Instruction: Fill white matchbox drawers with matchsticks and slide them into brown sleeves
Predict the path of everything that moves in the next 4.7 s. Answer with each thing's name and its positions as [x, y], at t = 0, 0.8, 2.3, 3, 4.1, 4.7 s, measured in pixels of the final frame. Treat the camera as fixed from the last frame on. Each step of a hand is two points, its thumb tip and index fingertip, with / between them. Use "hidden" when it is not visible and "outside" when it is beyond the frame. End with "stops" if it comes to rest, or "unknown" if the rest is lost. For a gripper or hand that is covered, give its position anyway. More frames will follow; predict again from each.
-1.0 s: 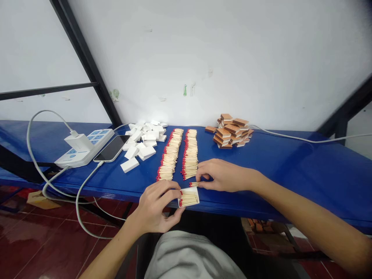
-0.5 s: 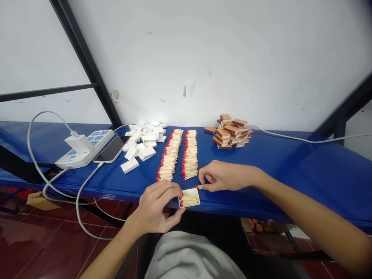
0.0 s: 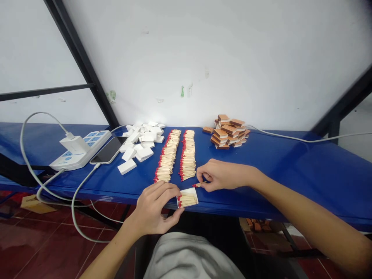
small bunch of red-tipped matchsticks: [199, 185] [196, 178] [187, 191] stops
left hand: [179, 204]/[181, 197] [180, 202]/[182, 192] [185, 202]/[182, 190] stops
right hand: [205, 188]/[206, 186] [202, 182]/[201, 181] [191, 195]/[185, 193] [193, 194]/[189, 197] [194, 192]/[186, 196] [194, 192]/[196, 193]

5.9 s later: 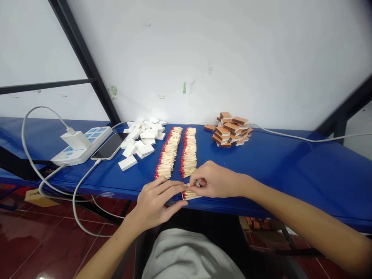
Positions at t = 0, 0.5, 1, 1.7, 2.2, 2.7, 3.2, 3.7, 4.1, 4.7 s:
white matchbox drawer: [191, 191] [189, 195] [190, 196] stops
right hand: [193, 189]/[195, 192] [195, 176]/[193, 178] [192, 179]/[191, 180] [193, 181]/[190, 183] [191, 179]/[191, 180] [192, 179]/[192, 182] [194, 180]/[196, 185] [193, 181]/[198, 185] [191, 179]/[192, 182] [193, 181]/[195, 184]

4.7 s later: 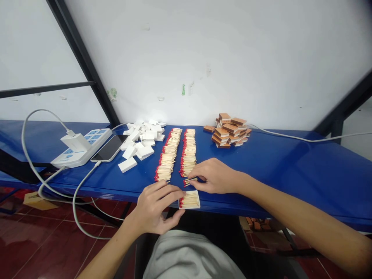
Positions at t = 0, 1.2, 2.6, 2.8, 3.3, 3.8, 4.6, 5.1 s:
right hand: [193, 182]/[195, 185] [193, 185]/[197, 187] [195, 181]/[198, 185] [194, 180]/[198, 185] [196, 177]/[198, 182] [198, 174]/[198, 179] [197, 175]/[196, 180] [200, 165]/[198, 169]

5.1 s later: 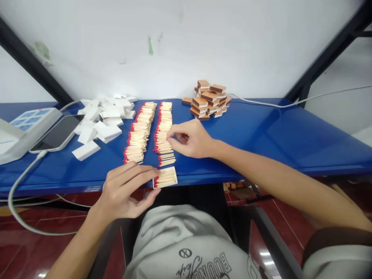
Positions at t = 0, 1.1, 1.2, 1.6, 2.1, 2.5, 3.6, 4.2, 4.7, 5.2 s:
right hand: [173, 139]/[172, 143] [170, 155]/[172, 160] [171, 156]/[172, 161] [167, 153]/[169, 158] [167, 155]/[170, 159] [167, 155]/[168, 160] [166, 162]/[173, 164] [168, 154]/[171, 159] [169, 153]/[178, 158] [168, 152]/[174, 159]

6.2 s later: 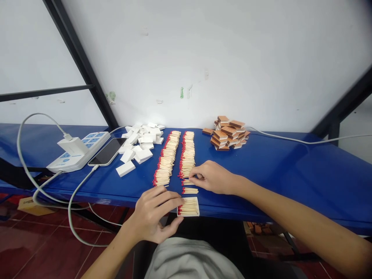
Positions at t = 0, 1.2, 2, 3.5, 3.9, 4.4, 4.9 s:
bunch of red-tipped matchsticks: [190, 191] [189, 186] [191, 185] [195, 184] [188, 199] [188, 200] hidden
left hand: [179, 213]/[185, 205] [177, 215]/[184, 203] [179, 209]/[183, 199] [179, 209]/[183, 199] [181, 209]/[180, 193] [181, 209]/[182, 201] [180, 211]/[184, 201]
right hand: [192, 179]/[194, 184] [188, 192]/[194, 187] [190, 188]/[192, 188] [196, 188]/[198, 188] [189, 205]/[190, 203] [193, 187]/[193, 185] [197, 189]/[199, 186]

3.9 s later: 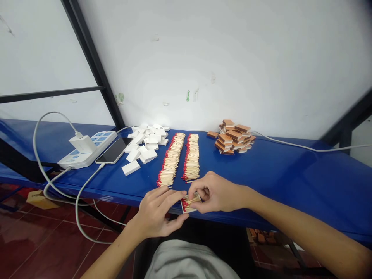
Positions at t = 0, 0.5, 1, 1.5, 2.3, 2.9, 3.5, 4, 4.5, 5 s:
white matchbox drawer: [191, 203] [193, 202] [191, 205] [193, 204] [193, 201] [193, 200] [195, 200] [194, 198] stops
few red-tipped matchsticks: hidden [199, 185] [199, 189] [200, 188] [193, 197] [192, 197] hidden hidden hidden hidden
left hand: [185, 210]/[185, 194] [185, 211]/[187, 203] [184, 213]/[188, 203] [186, 213]/[191, 200] [190, 212]/[186, 202] [188, 210]/[189, 201] [188, 211]/[192, 197] unknown
right hand: [194, 207]/[194, 205] [198, 189]/[197, 187] [201, 192]/[203, 189] [206, 190]/[207, 190] [202, 202]/[203, 201] [198, 198]/[196, 201] [197, 197]/[197, 199] [198, 197]/[198, 194] [199, 213]/[194, 192] [196, 204]/[195, 191]

